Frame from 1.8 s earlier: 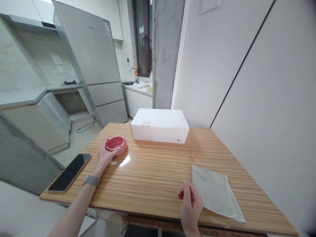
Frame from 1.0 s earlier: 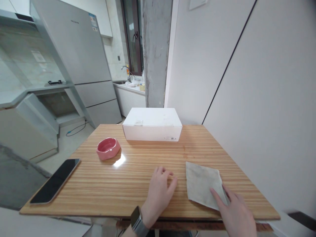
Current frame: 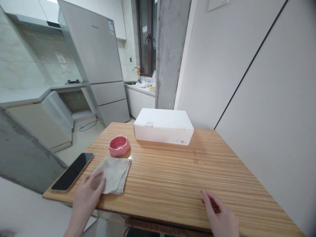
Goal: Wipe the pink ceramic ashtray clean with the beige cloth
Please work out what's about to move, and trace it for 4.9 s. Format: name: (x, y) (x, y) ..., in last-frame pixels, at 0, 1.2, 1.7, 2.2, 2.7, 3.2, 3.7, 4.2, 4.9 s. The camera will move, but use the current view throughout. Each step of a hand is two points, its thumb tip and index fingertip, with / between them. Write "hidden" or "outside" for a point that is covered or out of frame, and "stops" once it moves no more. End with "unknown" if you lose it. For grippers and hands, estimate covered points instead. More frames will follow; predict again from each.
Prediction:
left hand: (105, 178)/(103, 173) (168, 185)/(167, 192) stops
right hand: (202, 194)/(201, 196) (168, 184)/(168, 190) stops

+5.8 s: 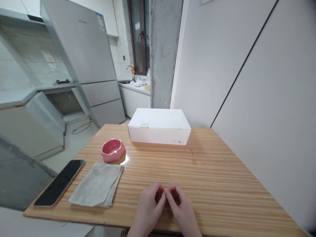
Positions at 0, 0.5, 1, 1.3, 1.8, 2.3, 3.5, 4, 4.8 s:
pink ceramic ashtray: (113, 151) (113, 151) (113, 151) (113, 151) (114, 150) (151, 150) (161, 154) stops
right hand: (166, 191)/(166, 198) (165, 191)/(166, 198) (169, 188)/(167, 197) (169, 189)/(167, 196) (168, 189)/(167, 196) (168, 188)/(168, 196) (168, 190)/(167, 198) (167, 190)/(166, 198) (170, 187)/(168, 192)

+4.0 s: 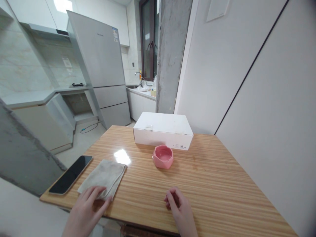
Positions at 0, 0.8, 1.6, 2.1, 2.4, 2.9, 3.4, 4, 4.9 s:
beige cloth: (104, 178) (110, 179) (172, 191) (201, 171) (188, 158) (182, 150) (172, 149) (173, 152) (168, 147)
left hand: (109, 198)/(106, 191) (122, 188)/(125, 186) (172, 202)/(176, 193) (165, 169)/(163, 147) (167, 166)/(162, 146) (168, 166)/(162, 144) (169, 165)/(161, 143) (168, 164)/(163, 144) (156, 145)/(167, 147)
right hand: (167, 191)/(166, 200) (170, 188)/(168, 194) (176, 185)/(169, 184) (206, 168)/(202, 165) (191, 153)/(188, 152) (179, 152)/(177, 150) (170, 161)/(168, 149) (168, 161)/(161, 159) (162, 158)/(157, 164)

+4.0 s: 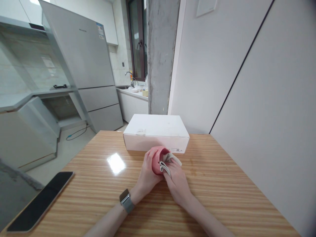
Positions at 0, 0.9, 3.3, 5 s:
pink ceramic ashtray: (159, 161) (156, 160) (162, 168) (163, 174)
beige cloth: (169, 163) (163, 161) hidden hidden
left hand: (164, 172)/(157, 150) (149, 152)/(161, 153) (155, 155)/(165, 158) (155, 158)/(168, 164)
right hand: (163, 170)/(156, 167) (156, 168)/(152, 175) unknown

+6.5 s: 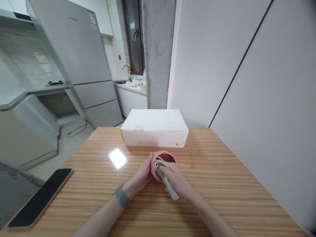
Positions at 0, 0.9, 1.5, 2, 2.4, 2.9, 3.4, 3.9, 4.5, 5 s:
beige cloth: (165, 176) (160, 182) (163, 178) (164, 176) (162, 180) (164, 175) (164, 177) (160, 181) (163, 177) (162, 181)
right hand: (159, 165)/(163, 175) (153, 172)/(158, 184) (156, 166)/(160, 176) (159, 162)/(163, 173) (154, 173)/(161, 183) (159, 160)/(160, 169) (158, 164)/(163, 175) (154, 175)/(158, 185) (158, 164)/(163, 174) (157, 174)/(162, 183)

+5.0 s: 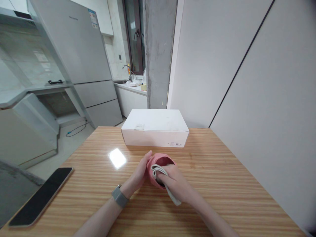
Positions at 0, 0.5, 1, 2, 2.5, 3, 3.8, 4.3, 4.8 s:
beige cloth: (162, 180) (165, 177) (166, 177) (168, 175) (166, 175) (167, 174) (166, 179) (167, 174) (169, 174)
right hand: (157, 173)/(163, 183) (159, 166)/(163, 176) (160, 165)/(162, 174) (162, 159)/(161, 165) (159, 163)/(159, 168) (162, 158)/(159, 163) (159, 166)/(157, 173) (163, 157)/(159, 163) (163, 160)/(161, 167)

